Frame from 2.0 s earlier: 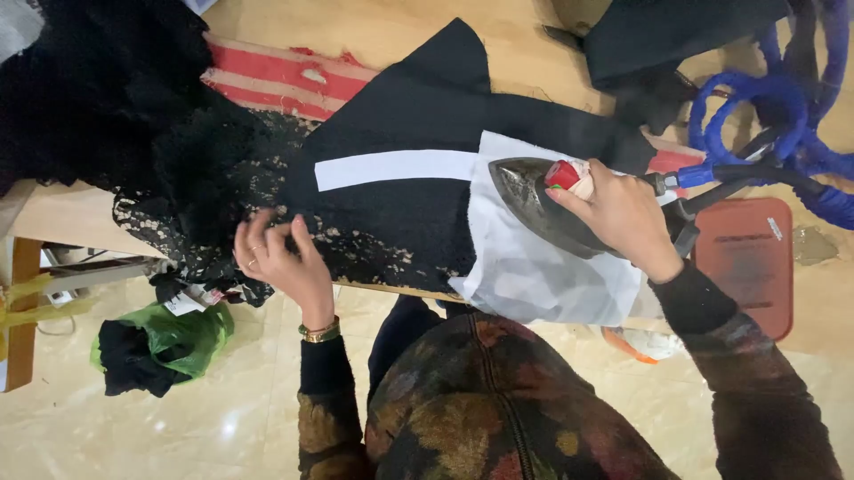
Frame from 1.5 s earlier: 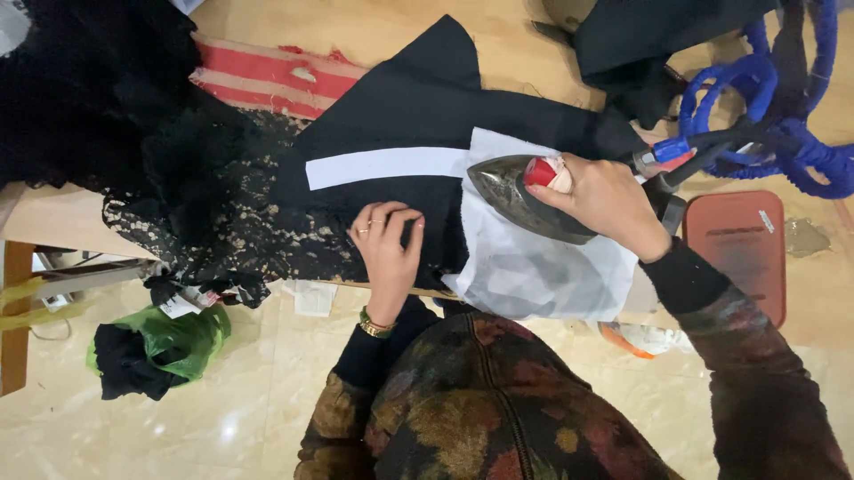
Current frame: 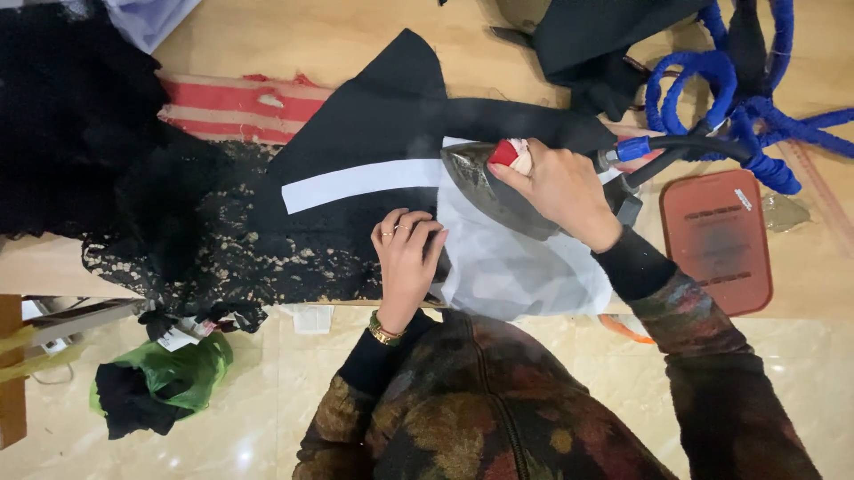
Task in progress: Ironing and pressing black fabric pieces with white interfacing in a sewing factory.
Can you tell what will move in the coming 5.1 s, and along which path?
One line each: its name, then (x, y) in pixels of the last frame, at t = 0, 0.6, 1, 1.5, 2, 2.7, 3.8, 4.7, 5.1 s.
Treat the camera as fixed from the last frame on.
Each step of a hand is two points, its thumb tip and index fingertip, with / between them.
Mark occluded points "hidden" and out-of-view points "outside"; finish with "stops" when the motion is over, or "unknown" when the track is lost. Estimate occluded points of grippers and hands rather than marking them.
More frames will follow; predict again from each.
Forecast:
steam iron with red handle: (518, 185) (556, 201) (557, 201) (554, 202) (524, 197) (523, 197) (504, 187) (529, 198) (503, 193)
left hand: (445, 228)/(440, 228) (462, 241)/(453, 228) (466, 240)/(454, 224) (463, 242)/(451, 224) (462, 240)/(450, 224) (403, 194)/(383, 177) (369, 193)/(357, 181) stops
right hand: (492, 172)/(528, 155) (537, 197)/(568, 170) (541, 205)/(573, 171) (536, 205)/(566, 169) (502, 200)/(530, 164) (504, 202)/(533, 165) (480, 184)/(514, 156) (508, 198)/(543, 168) (481, 200)/(515, 160)

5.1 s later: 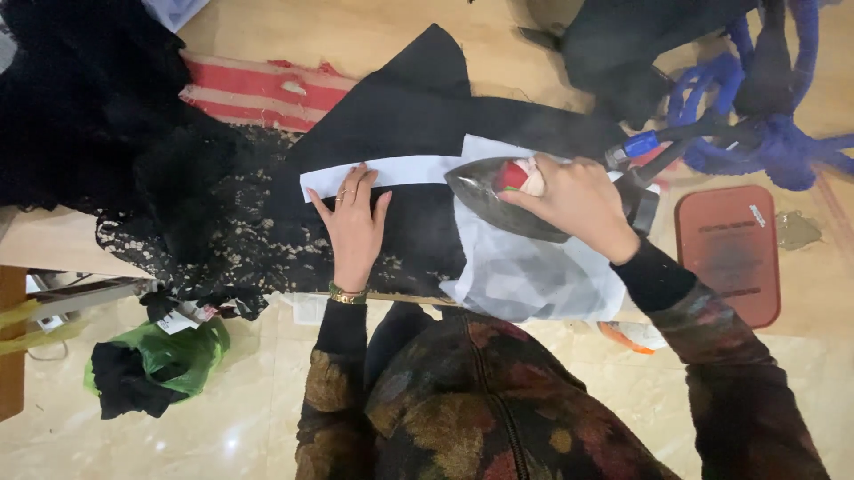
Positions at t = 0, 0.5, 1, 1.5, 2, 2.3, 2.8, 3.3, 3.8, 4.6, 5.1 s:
steam iron with red handle: (524, 195) (501, 184) (512, 184) (537, 198) (520, 196) (497, 187) (489, 182) (497, 180) (534, 188) (557, 204) (617, 242)
right hand: (502, 200)/(538, 162) (475, 177)/(513, 152) (489, 175)/(524, 156) (518, 198)/(551, 170) (498, 202)/(532, 173) (474, 188)/(511, 159) (462, 174)/(505, 155) (471, 166)/(509, 144) (512, 176)/(550, 155) (539, 223)/(569, 182) (615, 258)/(621, 220)

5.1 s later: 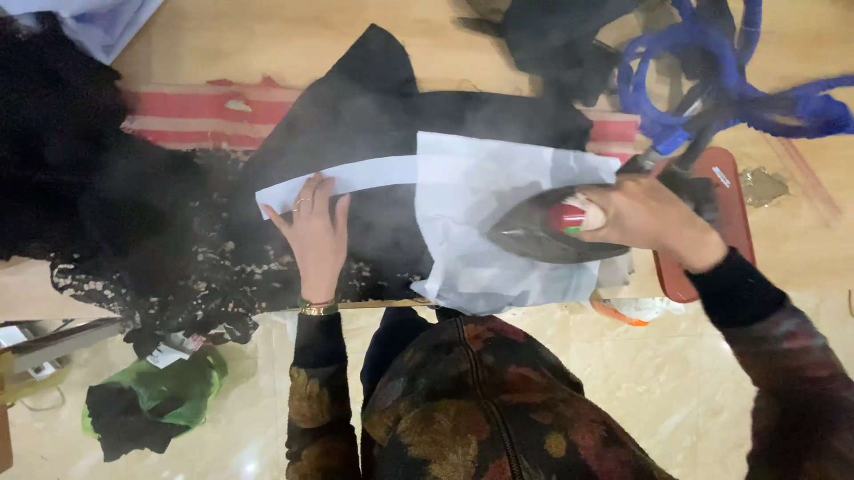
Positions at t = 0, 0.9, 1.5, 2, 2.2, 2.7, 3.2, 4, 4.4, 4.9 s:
steam iron with red handle: (574, 223) (709, 218) stops
white pressing cloth: (508, 220) (508, 220) (508, 220) (508, 220) (514, 218) (571, 224) (579, 269) (551, 291) (457, 293) (412, 283)
left hand: (348, 194)/(333, 182) (419, 136)/(413, 127) (423, 132)/(418, 136) (389, 183)/(384, 179) (386, 185)/(380, 180) (390, 186)/(380, 181) (534, 265)/(545, 241) (514, 292)/(517, 286) (409, 280)/(406, 264) (344, 290)/(341, 276)
right hand: (578, 238)/(579, 199) (714, 222)/(749, 211) (709, 228)/(741, 176) (425, 261)/(410, 237) (418, 247)/(433, 252) (647, 240)/(630, 246) (507, 345)/(501, 341) (501, 317)/(556, 270) (508, 316)/(503, 296) (428, 255)/(427, 242)

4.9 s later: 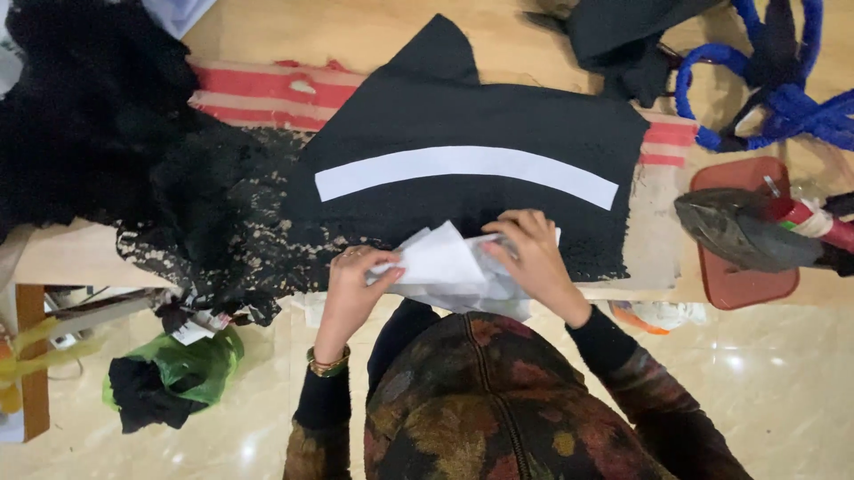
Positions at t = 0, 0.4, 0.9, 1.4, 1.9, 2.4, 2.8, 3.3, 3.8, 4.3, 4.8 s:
steam iron with red handle: (766, 229) (766, 229) (766, 229) (766, 229) (766, 229) (751, 228) (538, 195) (430, 174) (408, 174) stops
white pressing cloth: (460, 271) (462, 267) (456, 274) (449, 222) (442, 221) (447, 230) stops
left hand: (402, 271)/(400, 257) (422, 285)/(404, 230) (392, 282)/(397, 275) (361, 168)/(355, 170) (424, 200)/(416, 166) (406, 215)/(378, 180) (391, 215)/(363, 182) (381, 209)/(355, 190) (343, 232)/(319, 220) (323, 240)/(299, 228) (338, 237)/(324, 225)
right hand: (487, 243)/(487, 230) (438, 259)/(442, 259) (514, 270)/(504, 260) (525, 148)/(536, 148) (727, 212)/(804, 155) (755, 228)/(787, 201) (542, 198)/(546, 141) (406, 190)/(421, 147) (385, 180)/(411, 151) (388, 180)/(403, 146) (383, 180)/(400, 145)

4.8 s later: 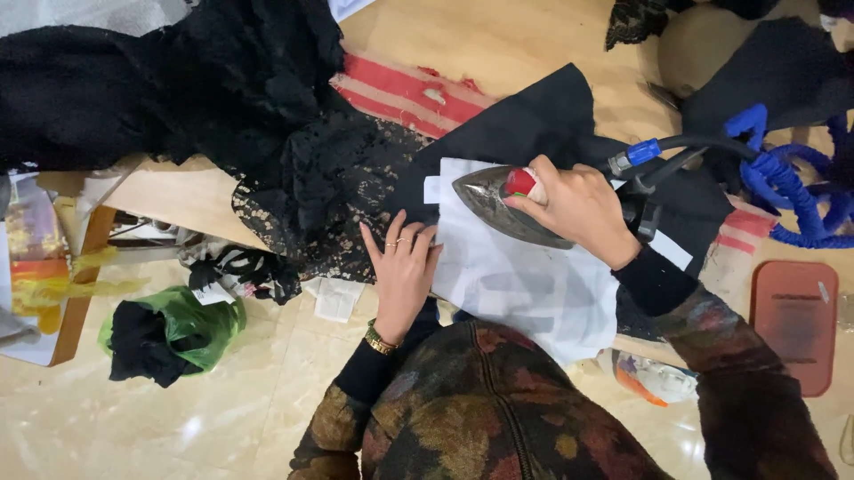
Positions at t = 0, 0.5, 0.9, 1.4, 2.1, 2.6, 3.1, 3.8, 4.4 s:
steam iron with red handle: (531, 203) (522, 199) (522, 202) (519, 203) (563, 218) (549, 227) (518, 217) (488, 210) (465, 207)
left hand: (440, 243)/(433, 229) (467, 256)/(463, 233) (465, 260)/(459, 232) (470, 261)/(463, 233) (476, 270)/(470, 244) (454, 255)/(439, 228) (433, 234)/(405, 210) (394, 233)/(376, 216) (381, 236)/(367, 223)
right hand: (511, 202)/(534, 175) (500, 190)/(529, 173) (499, 197)/(525, 175) (491, 189)/(522, 174) (538, 203)/(566, 186) (522, 214)/(548, 191) (493, 203)/(520, 181) (470, 195)/(497, 170) (448, 197)/(474, 170)

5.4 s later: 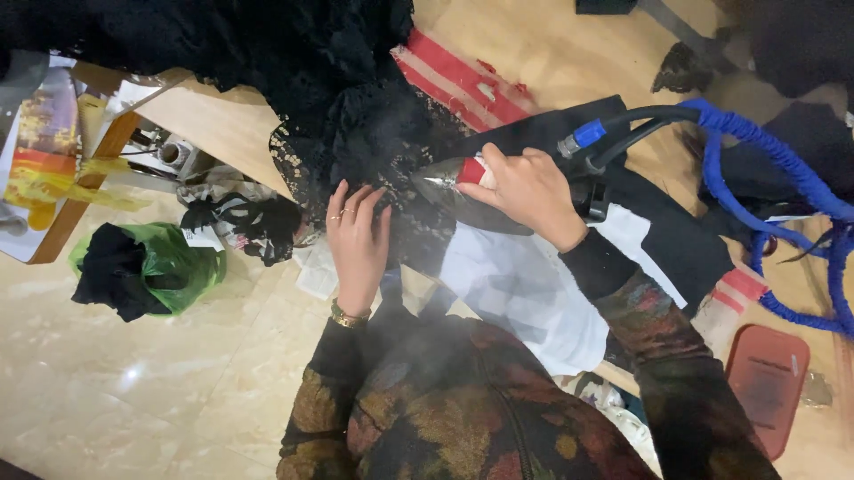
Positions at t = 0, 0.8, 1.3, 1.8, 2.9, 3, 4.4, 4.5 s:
steam iron with red handle: (488, 191) (478, 187) (482, 190) (520, 210) (500, 193) (496, 191) (551, 214) (553, 214)
left hand: (388, 206)/(380, 189) (397, 208)/(391, 194) (406, 210)/(399, 196) (432, 218)/(427, 202) (442, 233)/(432, 234) (448, 238)/(437, 240) (454, 257)/(439, 255) (455, 259)/(439, 258)
right hand: (463, 189)/(491, 170) (452, 184)/(480, 164) (457, 181)/(486, 164) (500, 200)/(530, 186) (475, 184)/(506, 168) (469, 181)/(502, 163) (532, 204)/(564, 192) (534, 206)/(567, 193)

